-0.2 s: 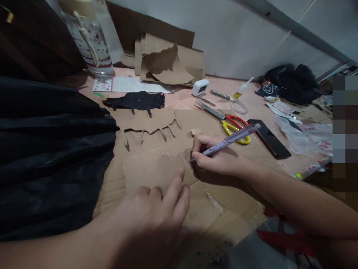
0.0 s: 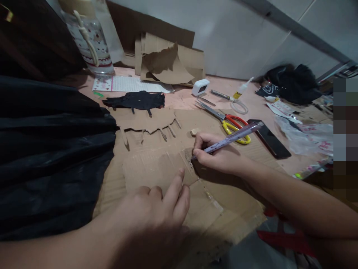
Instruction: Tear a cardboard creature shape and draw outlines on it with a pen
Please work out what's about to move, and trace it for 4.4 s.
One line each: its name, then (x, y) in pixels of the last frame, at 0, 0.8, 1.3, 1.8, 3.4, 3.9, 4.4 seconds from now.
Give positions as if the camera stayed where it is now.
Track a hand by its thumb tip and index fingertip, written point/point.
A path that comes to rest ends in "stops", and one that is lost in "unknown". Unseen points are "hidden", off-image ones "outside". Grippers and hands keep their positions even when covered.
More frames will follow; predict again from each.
purple pen: (227, 141) (227, 143) (227, 144) (228, 146) (225, 157) (227, 157) (240, 155)
left hand: (176, 214)/(185, 188) (172, 239)/(189, 208) (175, 232)/(190, 202) (175, 235)/(192, 204) unknown
right hand: (194, 154)/(201, 154) (193, 155)/(201, 156) (194, 159)/(200, 158) (194, 160)/(201, 160) (193, 170)/(197, 172) (191, 171)/(197, 172) (195, 161)/(197, 160)

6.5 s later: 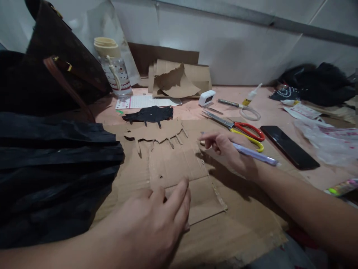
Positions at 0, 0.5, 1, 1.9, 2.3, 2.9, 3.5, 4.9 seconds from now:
purple pen: (243, 150) (233, 162) (232, 162) (235, 155) (236, 152) (235, 151) (235, 149) (237, 181)
small beige eraser: (202, 142) (202, 141) (202, 141) (202, 141) (202, 141) (202, 141) (202, 141) (201, 166)
right hand: (208, 140)/(199, 141) (196, 172)/(202, 170) (197, 171)/(202, 170) (203, 167)/(207, 166) (205, 164)/(208, 162) (204, 164)/(208, 162) (206, 162)/(209, 160) (207, 173)/(201, 173)

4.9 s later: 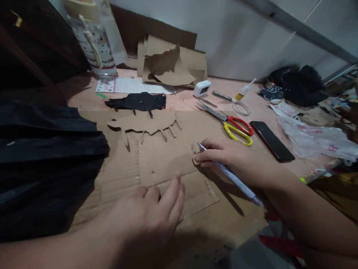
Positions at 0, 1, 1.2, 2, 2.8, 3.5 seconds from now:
purple pen: (230, 176) (240, 142) (227, 140) (188, 180) (211, 179) (201, 177)
small beige eraser: (195, 160) (206, 131) (210, 132) hidden hidden hidden
left hand: (174, 209)/(182, 187) (177, 221)/(169, 189) (170, 217)/(163, 186) (173, 212)/(164, 184) (167, 209)/(162, 185) (167, 214)/(164, 184)
right hand: (201, 167)/(195, 167) (212, 128)/(204, 125) (208, 133)/(205, 126) (166, 168)/(160, 174) (184, 168)/(177, 175) (186, 168)/(177, 174)

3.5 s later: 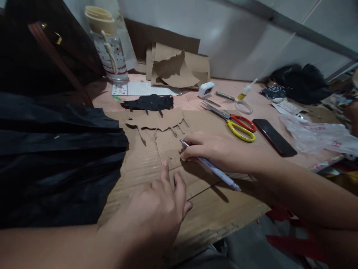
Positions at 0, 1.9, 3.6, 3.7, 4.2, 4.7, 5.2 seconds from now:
purple pen: (210, 166) (241, 198) (217, 144) (217, 152) (194, 148) (198, 146) (204, 156)
rectangular cardboard sheet: (189, 61) (189, 61) (189, 61) (189, 61) (195, 36) outside outside
left hand: (180, 198)/(176, 174) (163, 194)/(176, 175) (155, 71)/(161, 75) (167, 43)/(169, 52) unknown
right hand: (196, 159)/(188, 164) (210, 199)/(204, 183) (202, 134)/(193, 127) (202, 140)/(192, 135) (187, 150)/(184, 146) (191, 148)/(186, 143) (194, 146)/(185, 141)

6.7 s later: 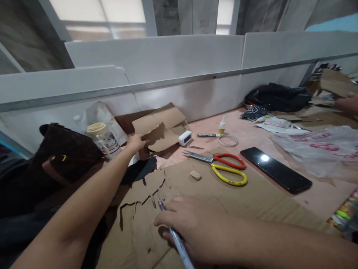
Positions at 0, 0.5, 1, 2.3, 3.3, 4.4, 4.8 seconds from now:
purple pen: (175, 236) (181, 241) (187, 196) (161, 218) (165, 218) (169, 213) (172, 218)
creased cardboard piece with small hole: (152, 241) (152, 241) (178, 233) (186, 251) stops
right hand: (166, 236)/(158, 231) (164, 231)/(157, 224) (168, 195)/(169, 191) (144, 224)/(153, 227) (145, 228)/(155, 229) (150, 225)/(162, 225) (148, 234)/(160, 232)

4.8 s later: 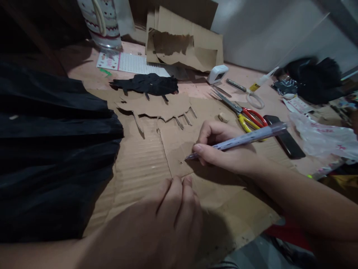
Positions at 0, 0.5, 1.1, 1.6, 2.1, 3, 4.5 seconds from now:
purple pen: (237, 142) (236, 141) (239, 139) (251, 133) (243, 138) (249, 141) (250, 139)
left hand: (188, 218)/(196, 195) (191, 219)/(195, 195) (190, 220)/(197, 197) (190, 219)/(197, 198) (186, 218)/(196, 198) (185, 218)/(196, 198) (183, 227)/(195, 200)
right hand: (190, 149)/(205, 151) (191, 150)/(206, 151) (197, 148)/(211, 151) (206, 142)/(221, 147) (201, 147)/(217, 149) (205, 148)/(220, 151) (210, 145)/(225, 149)

